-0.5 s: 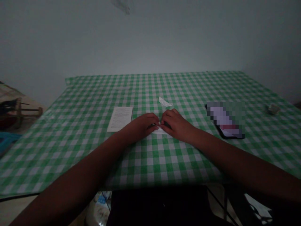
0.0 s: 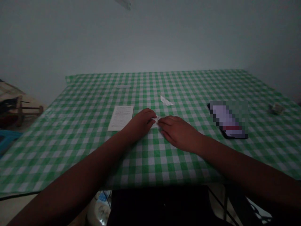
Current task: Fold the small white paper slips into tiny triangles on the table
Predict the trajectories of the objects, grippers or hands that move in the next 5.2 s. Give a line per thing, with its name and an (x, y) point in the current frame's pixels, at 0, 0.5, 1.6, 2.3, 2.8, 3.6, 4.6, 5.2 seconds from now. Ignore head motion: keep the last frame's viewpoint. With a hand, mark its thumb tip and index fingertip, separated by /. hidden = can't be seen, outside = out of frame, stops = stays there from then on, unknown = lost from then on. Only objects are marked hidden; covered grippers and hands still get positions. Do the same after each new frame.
small white folded paper slip: (156, 124) (155, 125) (163, 121) (161, 124) (162, 121) (162, 123) (162, 121) (165, 117)
left hand: (154, 121)/(158, 120) (152, 122)/(158, 120) (154, 125)/(161, 124) (159, 123)/(159, 122) (158, 123)/(158, 121) (157, 125)/(161, 123) (156, 128)/(161, 123) (159, 125)/(164, 120)
right hand: (162, 132)/(157, 127) (162, 133)/(157, 124) (166, 123)/(163, 121) (164, 131)/(160, 122) (173, 127)/(161, 122) (171, 122)/(164, 119) (169, 121)/(167, 120) (174, 112)/(172, 113)

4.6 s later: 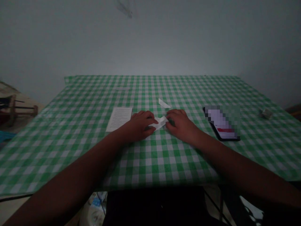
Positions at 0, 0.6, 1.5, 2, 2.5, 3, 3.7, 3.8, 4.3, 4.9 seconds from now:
left hand: (154, 129)/(158, 125) (157, 126)/(161, 121) (158, 135)/(159, 126) (157, 133)/(157, 127) (154, 127)/(156, 127) (158, 126)/(157, 126) (157, 125)/(157, 125) (156, 125)/(155, 125) (154, 130)/(158, 130) (157, 132)/(158, 128)
right hand: (167, 123)/(165, 121) (172, 114)/(170, 115) (166, 130)/(161, 125) (162, 131)/(160, 128) (161, 129)/(161, 129) (162, 124)/(163, 125) (162, 125)/(161, 125) (162, 128)/(159, 128) (159, 130)/(158, 127) (160, 132)/(159, 127)

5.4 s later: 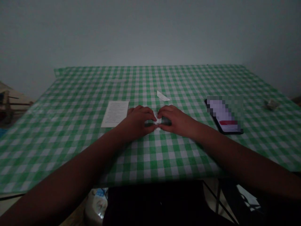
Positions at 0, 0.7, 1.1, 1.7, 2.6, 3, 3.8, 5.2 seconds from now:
right hand: (158, 127)/(157, 121) (160, 121)/(158, 120) (159, 128)/(157, 119) (159, 127)/(158, 119) (159, 134)/(157, 119) (158, 123)/(158, 121) (164, 112)/(165, 111) (167, 112)/(169, 114)

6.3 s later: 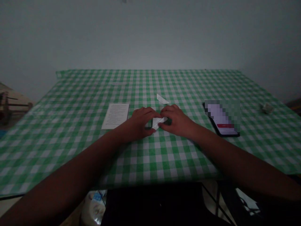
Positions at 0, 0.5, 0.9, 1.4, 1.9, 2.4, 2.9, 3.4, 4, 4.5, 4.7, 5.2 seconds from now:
small white folded paper slip: (158, 122) (157, 118) (156, 119) (156, 118) (156, 119) (157, 118) (157, 118) (157, 117) stops
left hand: (154, 129)/(161, 118) (151, 124)/(154, 118) (149, 122)/(151, 120) (150, 122)/(152, 119) (148, 120)/(152, 120) (149, 122)/(152, 120) (150, 120)/(150, 121) (149, 118)/(151, 121) (149, 119)/(152, 120) (149, 119)/(150, 120) (149, 119)/(150, 119) (149, 117)/(151, 118)
right hand: (159, 125)/(159, 121) (161, 121)/(162, 119) (162, 120)/(162, 120) (162, 120)/(163, 121) (162, 121)/(161, 121) (161, 119)/(161, 120) (166, 119)/(167, 119) (164, 121)/(164, 121) (163, 120)/(164, 117) (163, 120)/(163, 119) (163, 119)/(162, 120) (163, 117)/(162, 120)

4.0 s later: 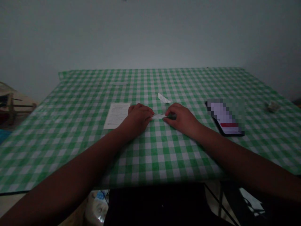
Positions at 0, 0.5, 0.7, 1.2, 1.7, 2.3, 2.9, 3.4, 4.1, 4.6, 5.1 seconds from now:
left hand: (151, 119)/(153, 120) (151, 119)/(152, 120) (151, 119)/(152, 120) (150, 117)/(153, 119) (150, 117)/(151, 117) (149, 117)/(151, 116) (150, 116)/(151, 116) (151, 122)/(154, 122) (155, 127)/(159, 124) (154, 127)/(159, 126) (156, 126)/(157, 124)
right hand: (165, 120)/(166, 117) (165, 120)/(165, 119) (165, 119)/(164, 120) (165, 117)/(164, 120) (164, 117)/(163, 119) (164, 116)/(162, 119) (164, 116)/(162, 117) (164, 120)/(164, 120) (160, 127)/(160, 117) (164, 131)/(159, 117) (160, 126)/(158, 118)

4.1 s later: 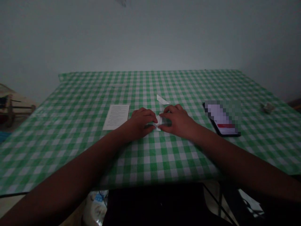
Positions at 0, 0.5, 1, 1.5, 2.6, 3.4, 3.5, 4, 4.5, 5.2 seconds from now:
small white folded paper slip: (158, 122) (158, 123) (158, 123) (157, 122) (154, 118) (156, 112) (158, 110) (156, 112) stops
left hand: (153, 127)/(157, 125) (153, 127)/(158, 126) (155, 126)/(155, 124) (155, 126)/(154, 120) (154, 117)/(156, 116) (142, 108)/(147, 108) (143, 112)/(147, 109) (148, 114)/(149, 113) (147, 113)/(149, 111) (148, 116)/(152, 112)
right hand: (159, 128)/(159, 118) (162, 131)/(157, 118) (158, 126)/(157, 118) (158, 125)/(156, 115) (160, 120)/(160, 119) (167, 113)/(163, 114) stops

